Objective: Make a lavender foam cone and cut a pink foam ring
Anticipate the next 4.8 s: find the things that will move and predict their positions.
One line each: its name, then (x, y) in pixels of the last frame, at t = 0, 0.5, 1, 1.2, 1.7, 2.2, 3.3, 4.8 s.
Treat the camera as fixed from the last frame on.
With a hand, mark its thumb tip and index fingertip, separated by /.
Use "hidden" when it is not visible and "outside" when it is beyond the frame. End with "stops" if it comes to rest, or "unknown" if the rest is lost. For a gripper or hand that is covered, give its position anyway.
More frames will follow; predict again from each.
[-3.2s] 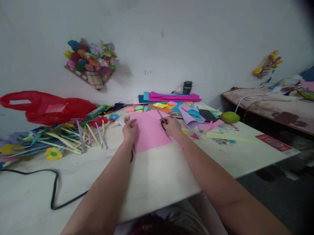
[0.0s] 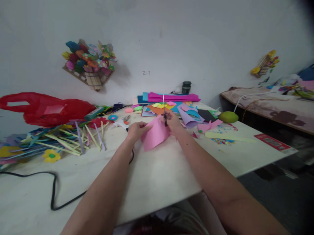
pink foam sheet: (156, 133) (152, 130) (155, 108) (156, 111) (154, 111) (145, 113) (138, 114) (139, 114)
black-handled scissors: (164, 114) (168, 107) (162, 111) (166, 111) (173, 111) (163, 113) (156, 126) (156, 126)
left hand: (151, 126)/(149, 127) (147, 122)/(144, 127) (151, 120)/(151, 117) (153, 124)/(157, 120) (167, 130)/(162, 137) (145, 120)/(146, 118) (138, 120)/(138, 118) (139, 120)/(140, 118)
right hand: (159, 117)/(163, 114) (167, 114)/(167, 108) (155, 112)/(158, 109) (158, 111)/(164, 109) (165, 112)/(171, 106) (155, 115)/(161, 109) (153, 129)/(158, 131) (151, 128)/(155, 131)

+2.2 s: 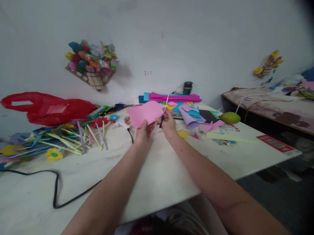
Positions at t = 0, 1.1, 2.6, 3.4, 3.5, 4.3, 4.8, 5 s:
pink foam sheet: (146, 113) (139, 114) stops
black-handled scissors: (164, 113) (158, 126) stops
left hand: (146, 120)/(147, 118) (139, 120)/(139, 118) (140, 120)/(141, 118) (140, 120)/(141, 118) (140, 120)/(141, 118) (140, 119)/(140, 118) (138, 119)/(140, 118) (138, 119)/(138, 117)
right hand: (156, 115)/(162, 109) (154, 129)/(159, 131) stops

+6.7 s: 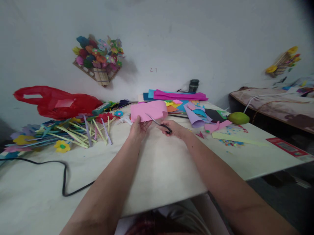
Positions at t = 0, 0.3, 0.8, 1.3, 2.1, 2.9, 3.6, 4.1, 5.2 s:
pink foam sheet: (149, 110) (149, 111) (150, 112) (151, 112) (152, 112) (153, 113) (150, 113) (152, 113) (156, 114)
right hand: (157, 127)/(161, 129) (157, 127)/(162, 130) (157, 128)/(164, 130) (159, 129)/(160, 131) (160, 129)/(161, 132) (158, 131)/(160, 133) (155, 132)/(160, 127) (156, 133)/(152, 125) (158, 131)/(157, 134)

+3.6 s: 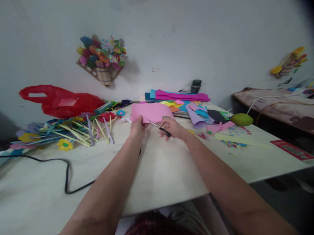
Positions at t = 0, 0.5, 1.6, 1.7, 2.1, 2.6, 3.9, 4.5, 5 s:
pink foam sheet: (152, 113) (153, 113) (158, 115) (159, 115) (160, 115) (162, 115) (155, 112) (160, 114) (160, 114)
right hand: (157, 132)/(162, 127) (157, 133)/(154, 125) (160, 131)/(159, 134) (160, 131)/(159, 134) (161, 132)/(160, 135) (159, 132)/(155, 126) (159, 130)/(161, 132) (159, 131)/(159, 133) (159, 131)/(158, 133)

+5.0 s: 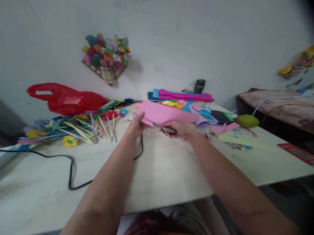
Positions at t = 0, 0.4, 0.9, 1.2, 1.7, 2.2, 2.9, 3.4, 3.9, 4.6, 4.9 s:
pink foam sheet: (162, 114) (162, 114) (158, 114) (158, 114) (159, 117) (160, 117) (161, 119) (161, 121) (162, 122) (160, 121) (157, 116)
black-handled scissors: (162, 127) (162, 128) (163, 129) (163, 130) (165, 131) (165, 131) (165, 132) stops
small pink foam cutout: hidden hidden hidden hidden hidden hidden hidden hidden hidden (150, 132) (152, 147)
left hand: (144, 113)/(147, 112) (145, 113)/(147, 111) (146, 114)/(148, 112) (147, 114)/(149, 113) (149, 116)/(150, 115) (150, 116)/(151, 115) (151, 119)/(154, 118) (152, 120)/(156, 119) (153, 120)/(155, 120) (154, 120)/(156, 120) (148, 113)/(150, 113)
right hand: (162, 130)/(161, 133) (162, 131)/(161, 134) (163, 132)/(164, 134) (164, 132)/(166, 134) (166, 134)/(164, 135) (168, 134)/(164, 136) (166, 135)/(166, 136) (167, 136)/(167, 136) (169, 137)/(169, 137) stops

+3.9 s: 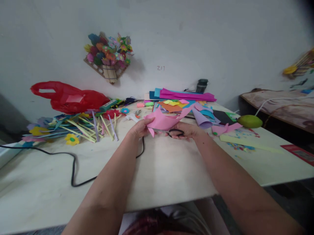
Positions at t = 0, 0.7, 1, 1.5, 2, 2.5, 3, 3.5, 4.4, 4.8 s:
pink foam sheet: (163, 121) (162, 120) (159, 115) (148, 110) (151, 113) (151, 109) (153, 113) (152, 114) (152, 118) (149, 115)
black-handled scissors: (169, 132) (168, 132) (169, 132) (180, 117) (178, 124) (188, 126) stops
small pink foam cutout: hidden (152, 132) (153, 146) stops
left hand: (154, 120)/(157, 120) (156, 119)/(158, 120) (150, 112)/(152, 113) (133, 111)/(136, 109) (139, 109)/(137, 107) (146, 108)/(148, 107) (146, 109)/(149, 108) (132, 106)/(149, 109) (146, 111)/(144, 118) (142, 112)/(139, 116)
right hand: (171, 136)/(171, 136) (170, 137)/(169, 138) (170, 137)/(169, 138) (176, 117)/(176, 119) (179, 125)/(180, 125) (157, 116)/(158, 105) (159, 115)/(159, 109) (160, 117)/(162, 110) (160, 120)/(161, 110) (159, 115)/(161, 116)

